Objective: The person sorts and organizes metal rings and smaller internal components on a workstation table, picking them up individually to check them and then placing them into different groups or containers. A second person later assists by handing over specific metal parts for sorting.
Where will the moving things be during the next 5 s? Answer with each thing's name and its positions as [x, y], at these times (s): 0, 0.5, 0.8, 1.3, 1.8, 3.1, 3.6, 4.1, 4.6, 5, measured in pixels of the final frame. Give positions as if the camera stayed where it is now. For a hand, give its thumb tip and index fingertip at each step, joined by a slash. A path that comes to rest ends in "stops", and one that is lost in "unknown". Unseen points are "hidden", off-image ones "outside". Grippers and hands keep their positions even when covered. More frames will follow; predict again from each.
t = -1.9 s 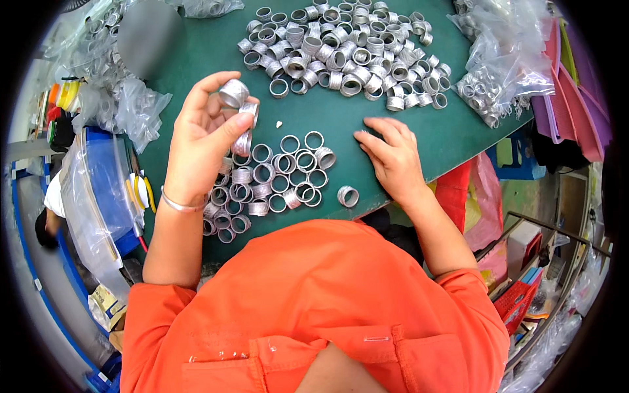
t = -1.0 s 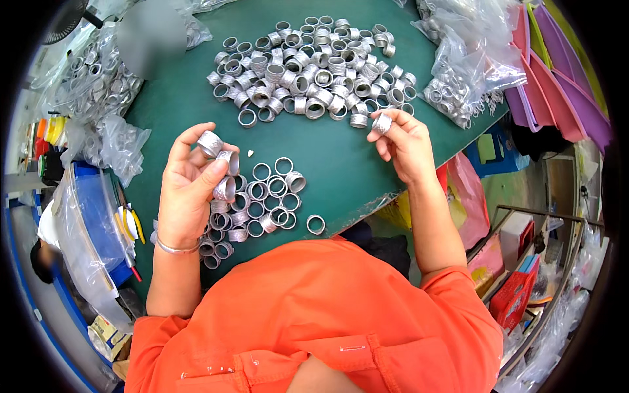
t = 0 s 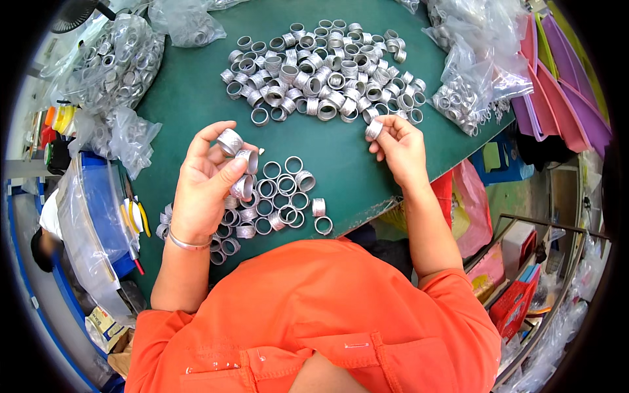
bunch of silver metal rings: [242, 162] [254, 163] [253, 164] [256, 164] [256, 164] [291, 144] [281, 140] [258, 153] [256, 158] [248, 165]
silver metal ring: [374, 130] [346, 171] [331, 202] stops
silver metal ring: [371, 115] [371, 115] [373, 117] [362, 150] [325, 178] stops
silver metal ring: hidden hidden hidden [379, 110] [365, 103] hidden hidden hidden hidden hidden
silver metal ring: hidden hidden hidden hidden hidden hidden [286, 137] [319, 139] [330, 151] [268, 205]
left hand: [243, 157]/[231, 123] [254, 160]/[244, 125] [255, 161]/[244, 126] [256, 161]/[246, 126] [258, 163]/[246, 126] [290, 147]/[277, 112] [282, 150]/[266, 113] [264, 157]/[257, 130] [240, 146]/[253, 139] [236, 158]/[245, 146]
right hand: [376, 128]/[372, 122] [357, 167]/[345, 159] [377, 124]/[380, 115] [369, 147]/[359, 142] [359, 108]/[364, 100] [479, 177]/[479, 171] [291, 148]/[292, 122] [338, 137]/[316, 123] [344, 135]/[312, 143] [275, 184]/[274, 171]

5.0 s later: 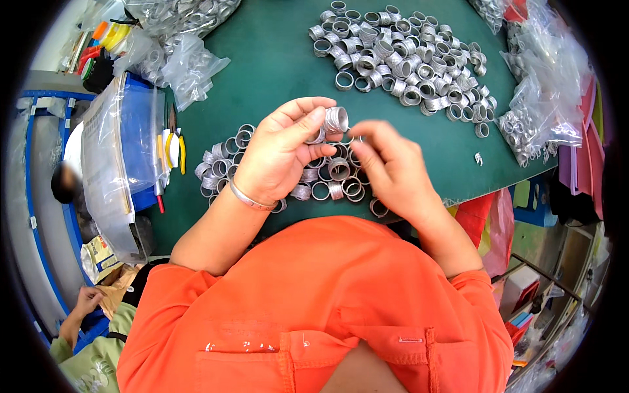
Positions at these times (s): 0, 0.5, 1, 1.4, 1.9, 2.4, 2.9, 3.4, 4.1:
bunch of silver metal rings: [329, 123] [311, 125] [330, 126] [346, 134] [449, 146] hidden hidden hidden hidden
silver metal ring: [336, 119] [371, 128] [502, 191] hidden hidden hidden hidden hidden hidden
left hand: [321, 111]/[329, 103] [318, 127]/[322, 105] [334, 140]/[331, 99] [346, 157]/[329, 89] [326, 139]/[310, 88] [349, 98]/[351, 51] [346, 85]/[354, 57] [351, 70]/[354, 60] [330, 78]/[329, 64]
right hand: [350, 151]/[352, 137] [379, 132]/[372, 109] [509, 184]/[500, 184] [474, 156]/[467, 149] [446, 160]/[454, 141] [487, 175]/[491, 164] [359, 94]/[351, 72] [354, 84]/[356, 71] [354, 81]/[351, 68]

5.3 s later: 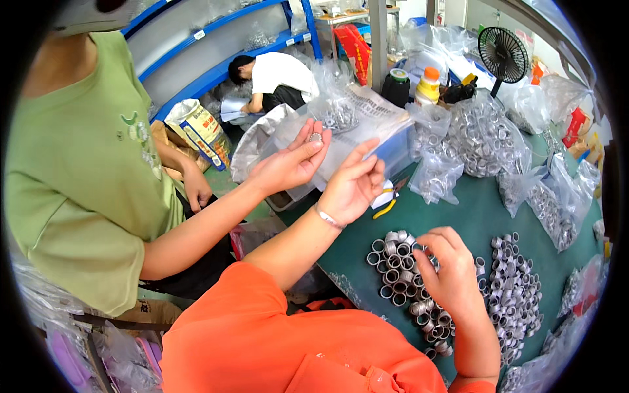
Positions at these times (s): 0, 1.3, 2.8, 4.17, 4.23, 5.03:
silver metal ring: hidden hidden hidden [491, 370] [492, 371] [464, 348]
left hand: [367, 155]/[374, 139] [466, 215]/[484, 205] [468, 268]/[471, 273] unknown
right hand: [421, 254]/[424, 244] [489, 310]/[493, 304] [469, 356]/[486, 347] [488, 378]/[491, 362] [489, 379]/[491, 362] [489, 333]/[496, 333]

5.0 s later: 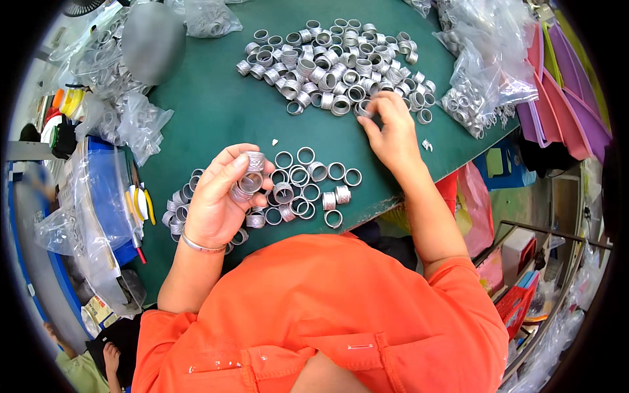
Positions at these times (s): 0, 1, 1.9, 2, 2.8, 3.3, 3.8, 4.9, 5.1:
bunch of silver metal rings: [249, 177] [250, 175] [252, 182] [249, 201] [248, 226] [248, 243] [265, 195] [261, 204] [262, 207]
silver metal ring: [366, 108] [341, 170] [321, 184] [321, 184] [321, 184] hidden hidden hidden hidden
left hand: [236, 155]/[255, 148] [238, 153]/[257, 147] [241, 163]/[267, 148] [226, 202]/[272, 167] outside [244, 264]/[269, 217] [261, 192]/[272, 172] [254, 190]/[265, 180] [247, 189]/[260, 178]
right hand: [367, 118]/[371, 110] [348, 159]/[332, 163] [351, 120]/[344, 113] [350, 121]/[344, 114] [453, 175]/[450, 167] [337, 108]/[328, 99] [320, 125]/[316, 111] [268, 205]/[266, 190] [256, 194]/[254, 182]

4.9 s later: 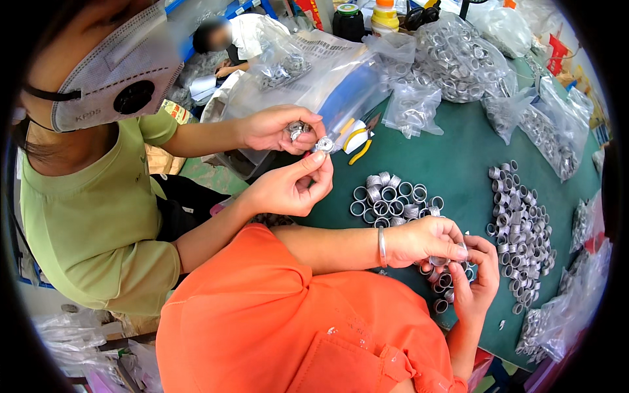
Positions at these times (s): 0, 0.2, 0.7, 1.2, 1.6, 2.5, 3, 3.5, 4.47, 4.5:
bunch of silver metal rings: [447, 257] [445, 259] [406, 247] [390, 225] [378, 200] [373, 204] [373, 204] [368, 199] [345, 197] [345, 197]
small round metal part: hidden hidden [327, 151] [357, 132] [394, 163] [395, 175] [393, 176] [414, 169] [290, 116] [290, 116]
left hand: [463, 250]/[460, 249] [460, 244]/[459, 244] [427, 236]/[430, 239] [402, 203]/[409, 210] [383, 172]/[390, 176] [382, 173]/[392, 185] [386, 178]/[390, 187] [372, 167]/[380, 181] [347, 166]/[357, 175] [347, 165]/[357, 175]
right hand: [452, 263]/[463, 256] [462, 254]/[468, 247] [349, 145]/[346, 148] [359, 134]/[351, 131] [401, 165]/[393, 155] [405, 169]/[402, 164] [400, 169]/[400, 161] [420, 156]/[418, 149] [299, 113]/[296, 130] [299, 114]/[297, 131]

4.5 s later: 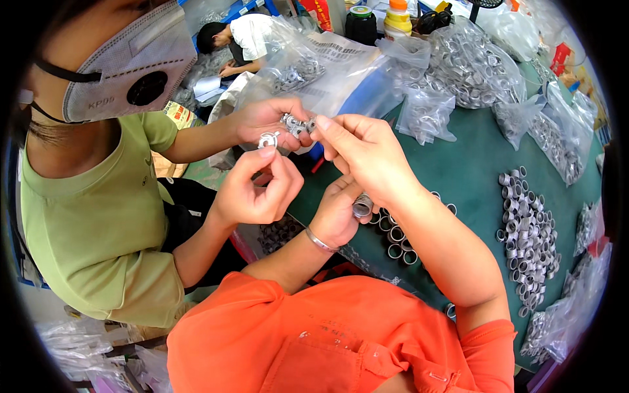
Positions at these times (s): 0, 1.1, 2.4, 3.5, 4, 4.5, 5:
bunch of silver metal rings: [362, 206] [362, 201] [371, 193] [370, 201] stops
small round metal part: hidden [338, 164] [343, 164] [379, 176] stops
left hand: [364, 174]/[374, 184] [355, 166]/[365, 174] [360, 168]/[379, 165] [369, 173]/[382, 182] [377, 180]/[382, 181] stops
right hand: [320, 123]/[316, 140] [353, 169]/[351, 166] [410, 172]/[405, 164] [398, 170]/[390, 175] [407, 170]/[398, 173] [395, 181]/[391, 175] [395, 177]/[395, 172]

